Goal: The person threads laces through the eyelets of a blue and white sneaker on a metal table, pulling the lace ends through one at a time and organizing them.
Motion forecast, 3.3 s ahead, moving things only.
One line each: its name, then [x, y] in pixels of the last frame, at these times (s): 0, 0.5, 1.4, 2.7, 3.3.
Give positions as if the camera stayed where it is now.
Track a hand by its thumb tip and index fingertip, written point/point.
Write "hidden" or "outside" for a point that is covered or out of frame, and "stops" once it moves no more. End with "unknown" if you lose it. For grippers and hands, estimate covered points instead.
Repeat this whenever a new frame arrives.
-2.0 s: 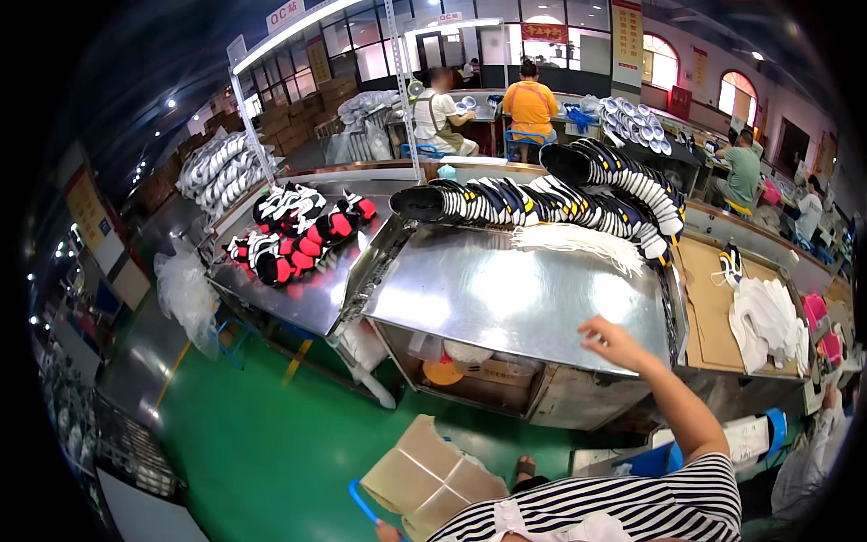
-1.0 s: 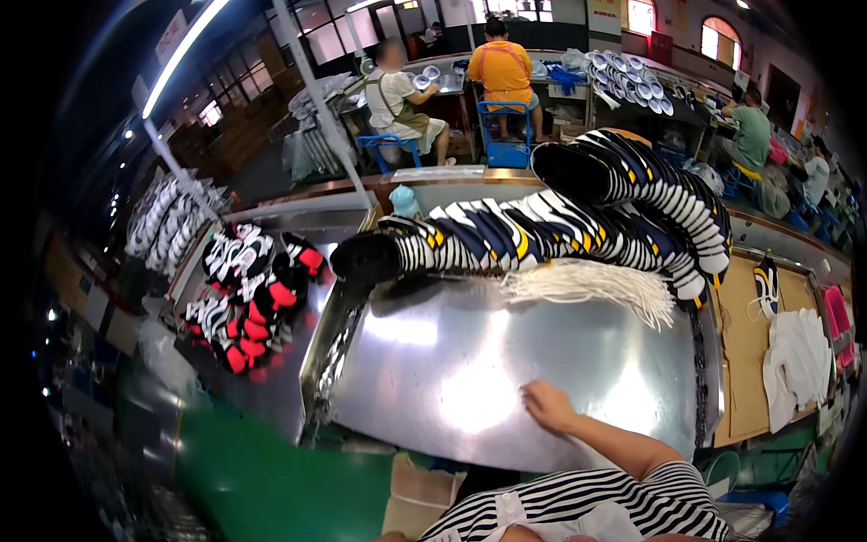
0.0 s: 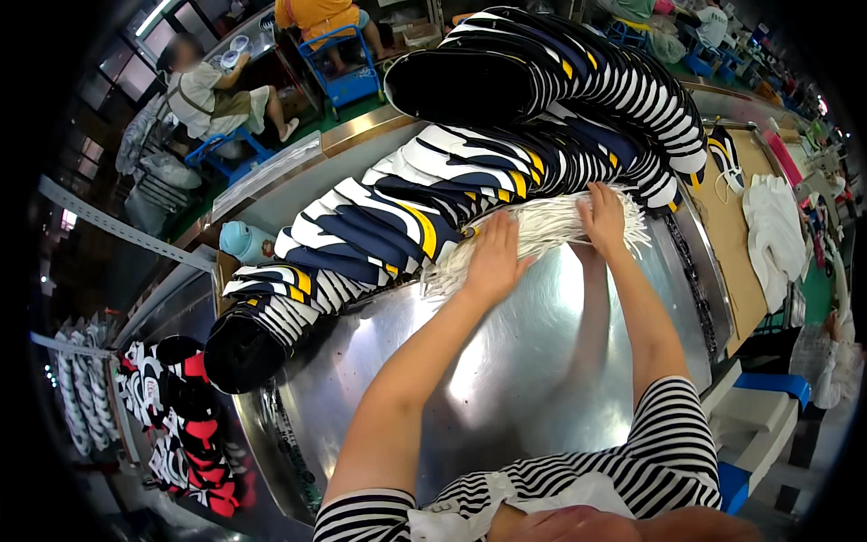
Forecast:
bundle of white laces: [545, 226] [552, 328] [516, 379] [539, 371] [539, 371]
stack of navy and white shoe uppers: [336, 264] [336, 264] [336, 264] [514, 258] [535, 267]
left hand: [532, 257]/[511, 219] [530, 351]/[510, 315] [417, 381]/[382, 351] [496, 305]/[485, 281] [472, 358]/[459, 333]
right hand: [580, 203]/[591, 184] [590, 318]/[606, 294] [579, 326]/[584, 301] [636, 268]/[645, 207] [645, 282]/[660, 252]

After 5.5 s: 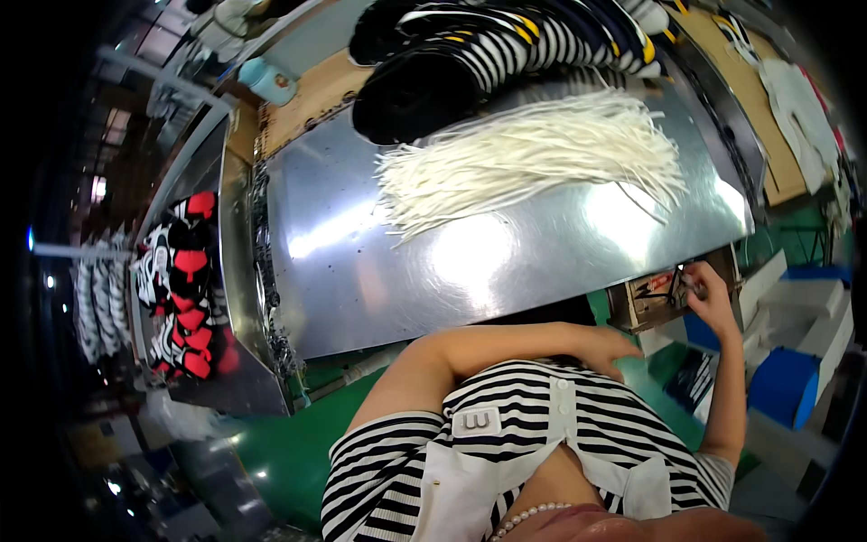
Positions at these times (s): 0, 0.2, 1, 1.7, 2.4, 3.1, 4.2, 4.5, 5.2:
bundle of white laces: [531, 156] [531, 156] [531, 156] [520, 160] [571, 129] stops
stack of navy and white shoe uppers: [501, 57] [501, 57] [463, 62] [459, 67] stops
small awl: [683, 283] [717, 274] [595, 20] [623, 87] [644, 177] [511, 156] [574, 230] [584, 239] [459, 162]
navy and white sneaker upper: hidden hidden hidden hidden hidden [351, 154] [265, 203] [353, 258] [340, 284]
navy and white sneaker upper: hidden hidden hidden hidden hidden hidden [404, 142] [454, 162] [400, 142]
single white shoelace: hidden hidden hidden hidden hidden [487, 177] [535, 255] [551, 267] [452, 216]
left hand: [615, 381]/[640, 352] [570, 302]/[586, 274] [440, 92]/[432, 83] [464, 228]/[437, 167] [489, 174]/[491, 133] [417, 152]/[398, 136] [306, 175]/[297, 170] [321, 317]/[321, 275] [285, 336]/[294, 331]
right hand: [691, 295]/[688, 280] [710, 276]/[710, 263] [580, 31]/[587, 29] [596, 115]/[604, 108] [638, 167]/[634, 146] [495, 162]/[496, 154] [545, 225]/[540, 228] [553, 233]/[546, 240] [427, 166]/[426, 173]

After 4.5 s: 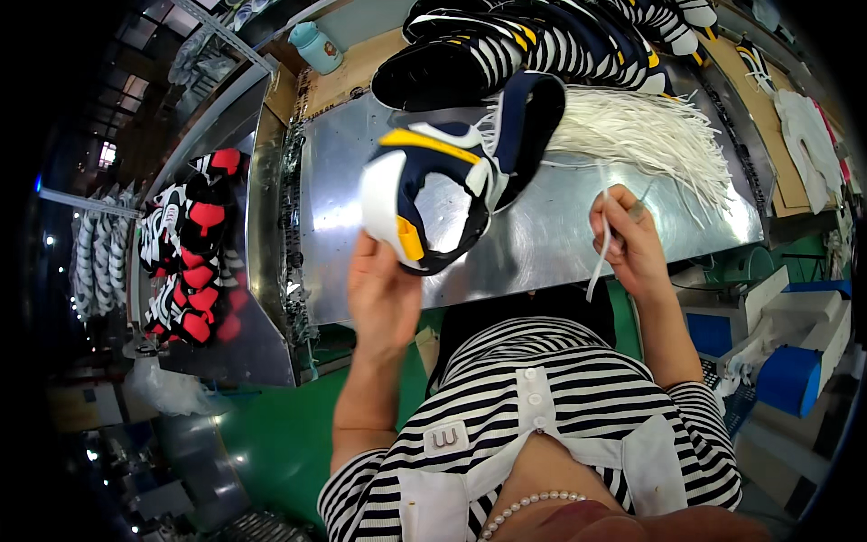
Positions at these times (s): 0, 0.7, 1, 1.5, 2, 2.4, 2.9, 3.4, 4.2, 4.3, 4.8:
small awl: [635, 210] [517, 137] [646, 196] [511, 186] [523, 207] [524, 219] [549, 191] [570, 168] [616, 262] [595, 220] [569, 185]
navy and white sneaker upper: [427, 194] [396, 227] [454, 217] [437, 229] [459, 208] [470, 214] [479, 218] [482, 193] [507, 211] [505, 211] [510, 217]
navy and white sneaker upper: [526, 129] [458, 113] stops
single white shoelace: [604, 233] [505, 186] [616, 206] [491, 225] [503, 231] [512, 239] [527, 251] [528, 227] [572, 265] [564, 235] [552, 218]
left hand: [383, 248]/[385, 209] [324, 276]/[337, 270] [397, 251]/[397, 239] [455, 184]/[462, 212] [470, 199]/[491, 204] [492, 214]/[498, 206] [522, 222]/[518, 200] [500, 188]/[500, 196] [518, 236]/[517, 218] [517, 237]/[518, 222] [533, 213]/[530, 213]
right hand: [609, 202]/[601, 208] [488, 136]/[484, 143] [610, 194]/[601, 194] [483, 185]/[483, 192] [494, 214]/[505, 198] [522, 224]/[525, 213] [519, 207]/[526, 201] [547, 171]/[554, 162] [588, 266]/[584, 266] [566, 223]/[561, 216] [544, 188]/[538, 181]

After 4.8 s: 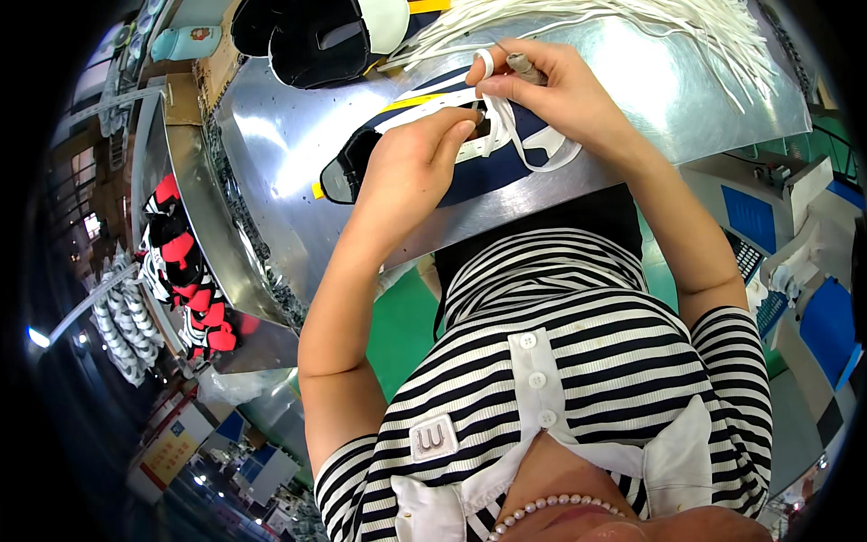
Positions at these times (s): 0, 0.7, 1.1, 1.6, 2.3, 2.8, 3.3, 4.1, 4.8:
small awl: [523, 66] [555, 148] [524, 140] [526, 148] [565, 102] [593, 71] [581, 81] [593, 63] [529, 72]
navy and white sneaker upper: [447, 138] [460, 130] [468, 135] [460, 141] [458, 154] [444, 117] [450, 128] [452, 115] [456, 99]
single white shoelace: [509, 122] [507, 118] [503, 101] [493, 80] [497, 124] [535, 172] [525, 161] [357, 138] [468, 69]
left hand: [477, 125]/[478, 120] [501, 120]/[469, 138] [499, 155]/[499, 131] [501, 163]/[499, 136] [516, 179]/[524, 156] [471, 162]/[462, 132] [448, 120]/[445, 118] [223, 226]/[223, 231] [442, 90]/[439, 90]
right hand: [482, 83]/[474, 74] [537, 152]/[547, 146] [536, 156]/[537, 143] [528, 151]/[536, 124] [527, 152]/[529, 127] [545, 92]/[568, 58] [536, 92]/[562, 74] [556, 63]/[575, 62] [511, 83]/[537, 72]

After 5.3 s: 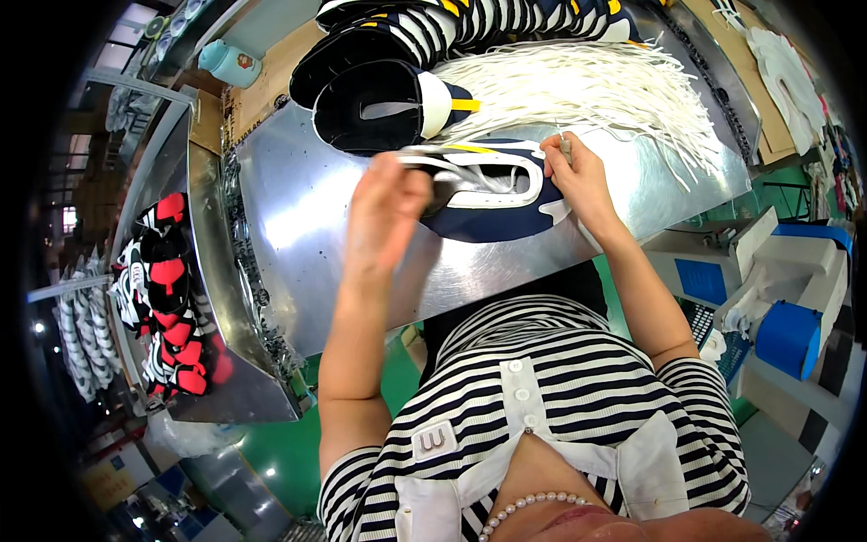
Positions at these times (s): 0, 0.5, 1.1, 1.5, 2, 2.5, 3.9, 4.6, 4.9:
small awl: [565, 148] [552, 152] [559, 169] [529, 180] [551, 200] hidden [541, 237] [518, 219] [601, 214]
navy and white sneaker upper: [485, 188] [474, 189] [488, 185] [476, 205] [485, 204] [485, 205] [490, 204] [477, 204] [478, 217]
single white shoelace: [458, 169] [364, 188] [536, 204] [520, 220] [528, 228] [513, 237] [523, 219] [507, 223] [510, 227]
left hand: [392, 166]/[399, 161] [189, 236]/[185, 231] [493, 192]/[475, 164] [488, 183]/[493, 207] [494, 200]/[493, 203] [501, 208]/[504, 212] [493, 229]/[484, 214] [500, 237]/[490, 224] [490, 250]/[492, 244]
right hand: [545, 149]/[542, 150] [540, 153]/[541, 151] [534, 172]/[528, 163] [509, 187]/[513, 166] [532, 198]/[535, 193] [510, 198]/[515, 195] [541, 242]/[538, 227] [507, 221]/[512, 211] [558, 237]/[565, 224]

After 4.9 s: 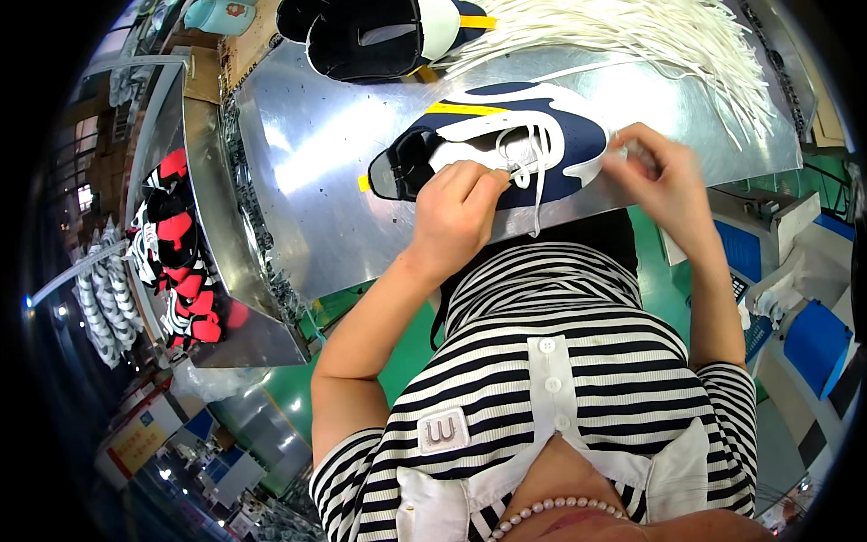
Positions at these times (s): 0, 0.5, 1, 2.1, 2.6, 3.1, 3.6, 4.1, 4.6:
small awl: [639, 154] [542, 160] [663, 29] [569, 147] [507, 129] [559, 105] [593, 129] [662, 186] [655, 186]
navy and white sneaker upper: [490, 146] [496, 154] [508, 160] [490, 158] [492, 146] [502, 152] stops
single white shoelace: [528, 160] [536, 189] [558, 142] [533, 168] [518, 168] [527, 155] [540, 147] stops
left hand: [504, 185]/[506, 179] [505, 195]/[509, 189] [515, 204]/[506, 150] [504, 147]/[469, 114] [505, 157]/[489, 121] [485, 157]/[476, 112] [472, 189]/[497, 153] [472, 162]/[492, 157] [483, 160]/[515, 163]
right hand: [587, 175]/[596, 161] [527, 164]/[516, 150] [605, 37]/[597, 27] [546, 147]/[550, 135] [510, 142]/[525, 128] [555, 116]/[557, 104] [550, 140]/[516, 106] [606, 194]/[599, 204] [601, 189]/[611, 152]

